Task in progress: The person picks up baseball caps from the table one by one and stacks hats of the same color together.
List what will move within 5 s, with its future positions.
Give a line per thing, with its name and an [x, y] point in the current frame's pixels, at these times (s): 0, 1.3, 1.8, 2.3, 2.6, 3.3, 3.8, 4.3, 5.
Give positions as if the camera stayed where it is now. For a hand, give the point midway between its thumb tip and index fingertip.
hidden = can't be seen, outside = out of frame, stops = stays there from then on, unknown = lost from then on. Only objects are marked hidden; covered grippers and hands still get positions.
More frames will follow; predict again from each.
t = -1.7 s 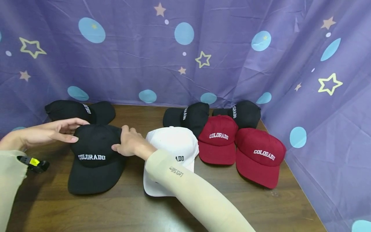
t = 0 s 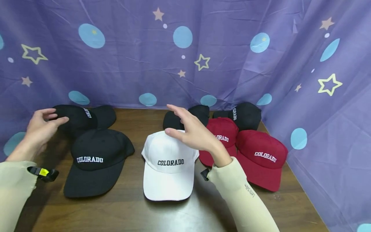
black Colorado baseball cap: [83, 117] hidden hidden [84, 89] [109, 105] [147, 158] [151, 179] stops
right hand: [162, 119] [170, 129] [172, 128] [177, 125] [177, 123] [173, 123] [165, 140] [167, 148] [165, 146]

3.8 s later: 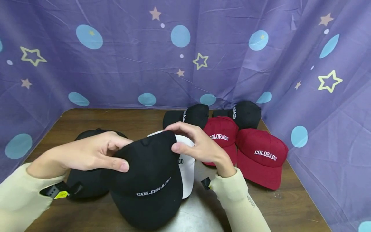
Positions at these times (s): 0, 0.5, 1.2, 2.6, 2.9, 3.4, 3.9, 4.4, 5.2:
black Colorado baseball cap: [147, 179] [147, 179] [147, 179] [81, 158] [83, 163] [89, 165] stops
left hand: [129, 168] [123, 161] [117, 156] [62, 126] [68, 132] [74, 136] [76, 137] [75, 139] [71, 137]
right hand: [163, 140] [165, 148] [163, 146] [100, 132] [103, 138] [106, 139] [107, 139] [107, 141] [105, 142]

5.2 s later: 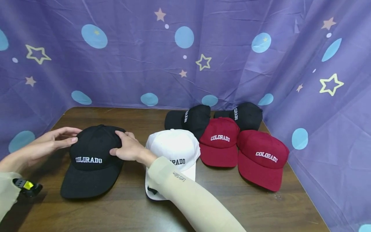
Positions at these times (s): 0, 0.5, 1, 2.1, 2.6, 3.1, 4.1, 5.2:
black Colorado baseball cap: [93, 161] [104, 165] stops
black Colorado baseball cap: [190, 119] [190, 119] [190, 119] [190, 119] [188, 118] [194, 113] [195, 107] [182, 155]
left hand: [74, 135] [65, 122] [91, 118] [147, 126] [149, 127] [147, 126] [142, 109] [159, 124]
right hand: [108, 140] [124, 118] [188, 97] [204, 115] [200, 117] [196, 100] [203, 80] [177, 127]

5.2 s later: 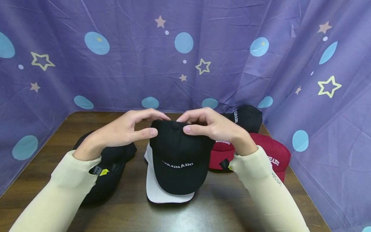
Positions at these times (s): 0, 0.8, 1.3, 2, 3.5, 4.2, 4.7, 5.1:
black Colorado baseball cap: [180, 155] [170, 168] [160, 163] [127, 157] [90, 166] stops
left hand: [159, 127] [150, 149] [137, 136] [104, 122] [76, 135] [79, 139] stops
right hand: [176, 130] [178, 139] [178, 138] [144, 126] [107, 141] [111, 144] stops

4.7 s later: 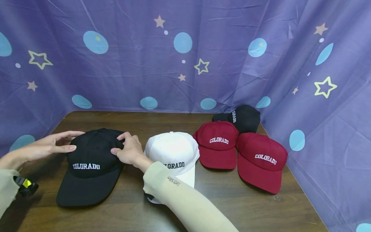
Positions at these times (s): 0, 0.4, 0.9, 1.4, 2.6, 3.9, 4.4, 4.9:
black Colorado baseball cap: [241, 118] [241, 118] [241, 118] [241, 118] [241, 118] [242, 114] [247, 96] [225, 88]
left hand: [77, 140] [75, 139] [73, 139] [68, 128] [143, 124] [161, 134] [148, 127] [143, 118]
right hand: [110, 144] [110, 144] [109, 143] [132, 113] [248, 104] [248, 107] [253, 89] [236, 79]

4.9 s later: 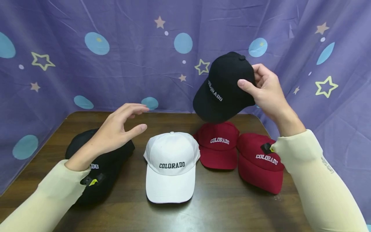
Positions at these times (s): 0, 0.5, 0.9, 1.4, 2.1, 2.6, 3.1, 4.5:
black Colorado baseball cap: [224, 88] [192, 122] [176, 151] [165, 175] [142, 182] [118, 171] [92, 164] [85, 167]
left hand: [143, 118] [141, 113] [144, 118] [144, 145] [118, 154] [91, 137] [70, 125] [72, 134]
right hand: [236, 79] [209, 106] [190, 131] [177, 148] [157, 153] [132, 139] [110, 134] [102, 142]

